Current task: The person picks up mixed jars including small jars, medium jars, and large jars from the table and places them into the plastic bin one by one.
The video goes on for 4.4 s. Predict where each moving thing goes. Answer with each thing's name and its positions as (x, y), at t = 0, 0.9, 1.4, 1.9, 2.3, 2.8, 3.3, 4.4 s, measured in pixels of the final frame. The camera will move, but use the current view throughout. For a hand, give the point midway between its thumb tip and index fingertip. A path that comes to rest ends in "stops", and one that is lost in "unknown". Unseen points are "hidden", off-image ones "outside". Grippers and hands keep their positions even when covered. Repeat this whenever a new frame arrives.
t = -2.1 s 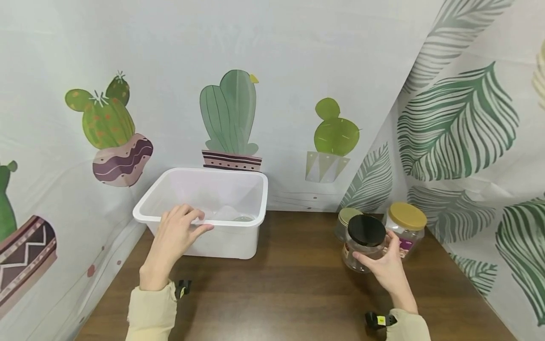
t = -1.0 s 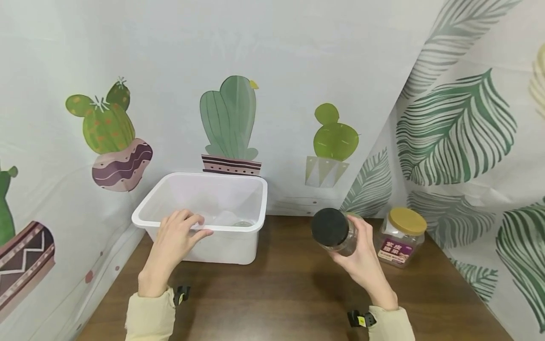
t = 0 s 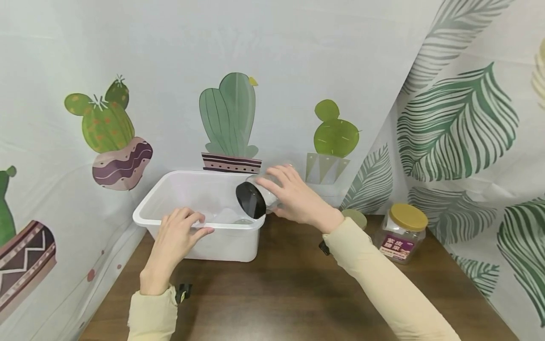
clear jar with black lid: (259, 196) (225, 193) (219, 211) (205, 211) stops
right hand: (267, 195) (229, 190) (227, 193) (235, 187) (269, 189) (337, 203) (404, 206) (410, 223)

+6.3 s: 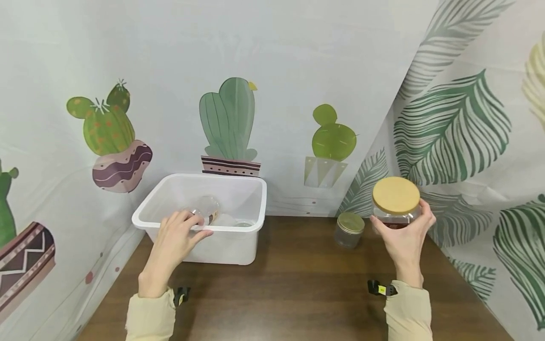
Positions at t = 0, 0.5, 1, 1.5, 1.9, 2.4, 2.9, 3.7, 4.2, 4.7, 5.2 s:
large jar with yellow lid and purple label: (394, 208) (364, 207) (319, 203) (272, 195) (247, 193) (234, 196) (228, 204) stops
right hand: (397, 209) (369, 209) (324, 208) (277, 203) (251, 202) (236, 205) (230, 198) (284, 199) (336, 208) (358, 218) (361, 223)

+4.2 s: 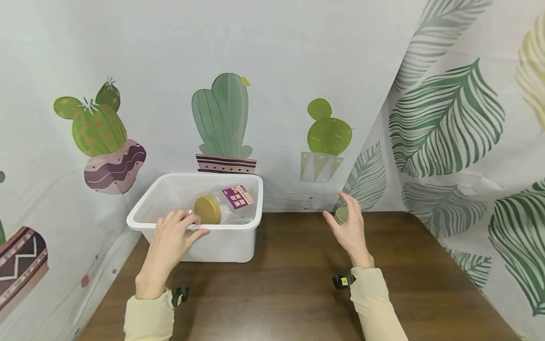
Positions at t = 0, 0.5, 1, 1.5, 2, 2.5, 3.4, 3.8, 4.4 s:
small jar with pale gold lid: (342, 221) (342, 221) (345, 224) (346, 225) (345, 224) (347, 217) (295, 177) (246, 181) (197, 195)
right hand: (332, 203) (355, 212) (358, 218) (352, 222) (351, 221) (353, 213) (297, 178) (247, 183) (195, 194)

